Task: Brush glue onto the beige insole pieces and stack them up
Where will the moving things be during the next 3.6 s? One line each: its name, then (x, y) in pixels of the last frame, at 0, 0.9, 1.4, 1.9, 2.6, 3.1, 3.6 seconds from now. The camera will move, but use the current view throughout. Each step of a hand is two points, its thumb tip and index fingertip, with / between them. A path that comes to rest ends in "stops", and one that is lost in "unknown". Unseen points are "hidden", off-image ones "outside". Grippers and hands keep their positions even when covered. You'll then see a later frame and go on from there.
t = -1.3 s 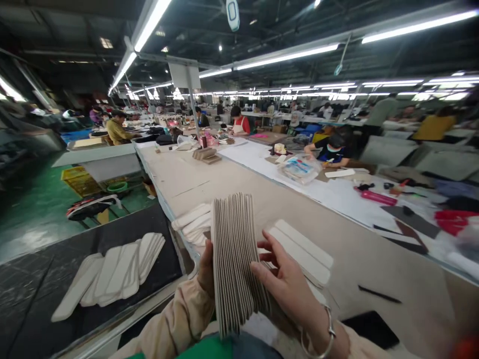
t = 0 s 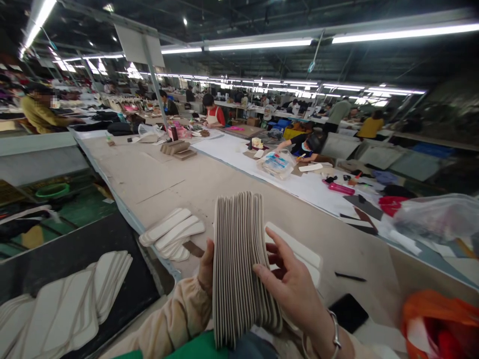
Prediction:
thick stack of beige insole pieces: (241, 267) (237, 258) (238, 257) (238, 256) (235, 260) stops
right hand: (260, 264)/(266, 231) (248, 270)/(254, 258) (245, 270)/(255, 260) (254, 267)/(255, 251) (251, 271)/(243, 260) (233, 283)/(242, 262) (238, 278)/(242, 262)

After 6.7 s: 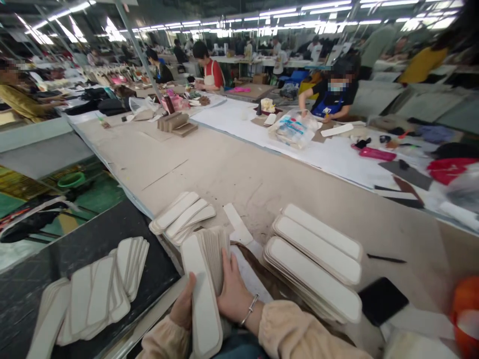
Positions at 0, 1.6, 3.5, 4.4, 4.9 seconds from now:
thick stack of beige insole pieces: (205, 284) (242, 254) (244, 254) (246, 261) (246, 261)
thin bunch of beige insole pieces: hidden hidden hidden (278, 291) (304, 298)
left hand: (199, 271)/(214, 273) (246, 244)/(245, 241) (242, 249)/(241, 241) (269, 280)/(269, 268) (298, 286)/(295, 273)
right hand: (205, 304)/(225, 250) (244, 253)/(256, 241) unknown

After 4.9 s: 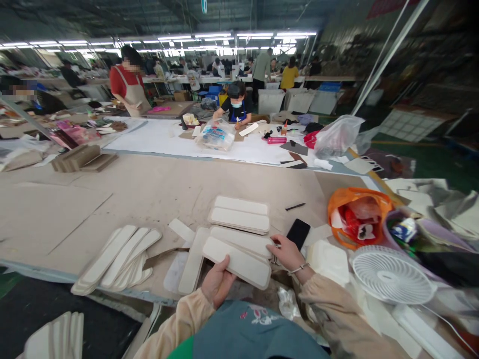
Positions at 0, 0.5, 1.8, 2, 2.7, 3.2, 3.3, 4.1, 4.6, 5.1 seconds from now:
thin bunch of beige insole pieces: (237, 262) (240, 262) (241, 263) (241, 261) (241, 261) (236, 262) (236, 260) (231, 269) (228, 272) (233, 261)
left hand: (229, 256)/(229, 248) (231, 256)/(232, 248) (237, 258)/(234, 251) (238, 257)/(235, 251) (240, 260)/(242, 255) (230, 265)/(232, 251) (226, 262)/(230, 252) (214, 260)/(225, 260) (213, 264)/(221, 261) (213, 256)/(223, 249)
right hand: (270, 245)/(269, 241) (268, 249)/(267, 244) (261, 253)/(263, 245) (260, 252)/(263, 248) (259, 263)/(261, 259) (259, 277)/(257, 274) (259, 279)/(257, 276) (258, 265)/(254, 254) (262, 257)/(257, 252) (252, 262)/(240, 257)

